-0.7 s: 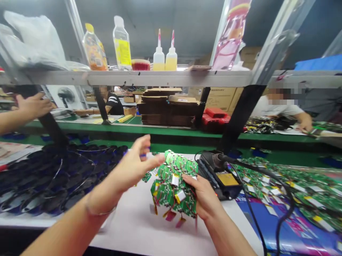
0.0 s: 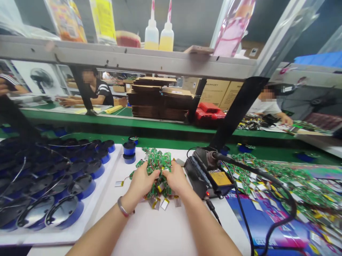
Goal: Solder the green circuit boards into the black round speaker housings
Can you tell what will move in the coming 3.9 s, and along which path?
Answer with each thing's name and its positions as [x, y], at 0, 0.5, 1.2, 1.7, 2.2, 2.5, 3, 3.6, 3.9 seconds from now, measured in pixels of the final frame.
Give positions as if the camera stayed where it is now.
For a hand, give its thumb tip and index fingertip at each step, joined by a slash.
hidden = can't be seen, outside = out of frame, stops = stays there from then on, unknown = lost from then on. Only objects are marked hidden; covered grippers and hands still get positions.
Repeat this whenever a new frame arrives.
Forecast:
panel of green circuit boards with batteries: [159, 174] [157, 174] [159, 174] [161, 174] [164, 171] [166, 173] [167, 172] [163, 175] [161, 173]
left hand: [160, 171]/[156, 165] [151, 161]/[149, 162] [161, 171]/[160, 164] [157, 172]/[156, 166] [166, 166]/[161, 159] [167, 162]/[164, 159] [172, 158]/[166, 163] [168, 165]/[167, 157] [162, 159]/[160, 154]
right hand: [160, 170]/[164, 165] [168, 164]/[172, 168] [161, 174]/[161, 166] [162, 173]/[162, 169] [161, 174]/[166, 166] [164, 173]/[167, 166] [164, 173]/[167, 165] [163, 174]/[165, 163] [166, 176]/[166, 161]

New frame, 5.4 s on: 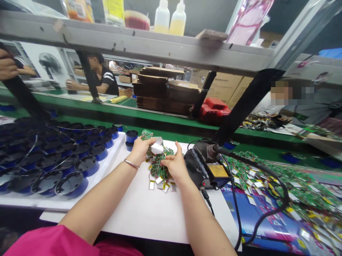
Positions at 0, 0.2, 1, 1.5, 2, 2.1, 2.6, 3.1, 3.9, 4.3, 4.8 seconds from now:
panel of green circuit boards with batteries: [159, 158] [161, 160] [162, 162] [162, 165] [160, 163] [159, 162] [162, 160] [162, 160] [157, 162] [154, 162] [154, 162]
left hand: [160, 137]/[154, 139] [161, 146]/[154, 142] [157, 159]/[158, 149] [170, 153]/[168, 150] [170, 146]/[167, 147] [169, 146]/[166, 145] [169, 142]/[169, 139] [171, 151]/[177, 140] [164, 146]/[156, 142] unknown
right hand: [161, 161]/[173, 144] [165, 160]/[169, 149] [171, 157]/[171, 151] [167, 165]/[169, 151] [166, 161]/[173, 147] [164, 161]/[169, 149] [165, 158]/[167, 157] [163, 158]/[166, 157] [182, 195]/[179, 183] [318, 197]/[313, 196] [292, 180]/[304, 181]

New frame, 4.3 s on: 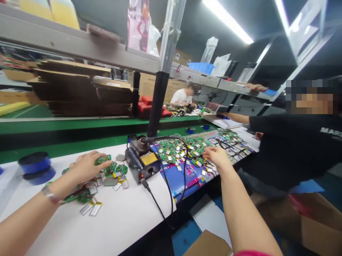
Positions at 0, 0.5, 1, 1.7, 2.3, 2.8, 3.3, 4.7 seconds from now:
panel of green circuit boards with batteries: hidden hidden hidden [173, 145] [169, 152] [159, 158] [121, 181] [86, 172]
right hand: [202, 149]/[202, 150] [197, 144]/[201, 142] [181, 137]/[185, 135] [179, 135]/[180, 137] [169, 143]/[171, 145] unknown

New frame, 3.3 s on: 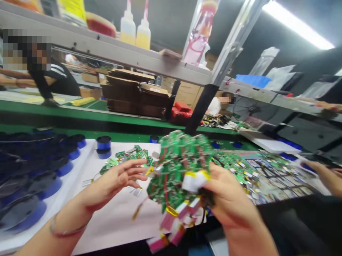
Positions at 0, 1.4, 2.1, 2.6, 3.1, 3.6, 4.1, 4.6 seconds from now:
panel of green circuit boards with batteries: [181, 174] [136, 159] hidden hidden [144, 158] [140, 152] [139, 154] [141, 155]
left hand: [133, 172]/[145, 163] [137, 149]/[133, 154] unknown
right hand: [178, 179]/[175, 166] [137, 156]/[141, 152] unknown

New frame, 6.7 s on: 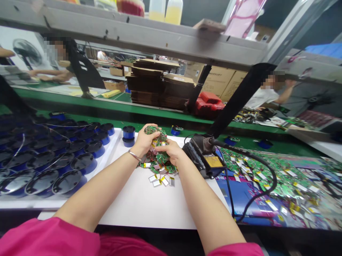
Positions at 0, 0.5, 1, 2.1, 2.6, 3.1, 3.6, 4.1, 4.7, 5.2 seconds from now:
panel of green circuit boards with batteries: [157, 142] [158, 146] [161, 146] [165, 159] [161, 154] [160, 154] [159, 153] [160, 155] [160, 156] [163, 156]
left hand: [161, 133]/[157, 126] [161, 137]/[157, 131] [160, 154]/[161, 144] [176, 151]/[173, 148] [174, 144]/[173, 140] [168, 147]/[173, 138] [165, 145]/[167, 139] [162, 145]/[163, 136] [150, 157]/[159, 143] [155, 152]/[155, 144]
right hand: [153, 148]/[156, 141] [163, 140]/[162, 143] [161, 142]/[166, 143] [155, 174]/[162, 160] [163, 152]/[166, 151] [164, 149]/[164, 150] [162, 151]/[163, 154] [172, 154]/[174, 144] [170, 168]/[164, 156] unknown

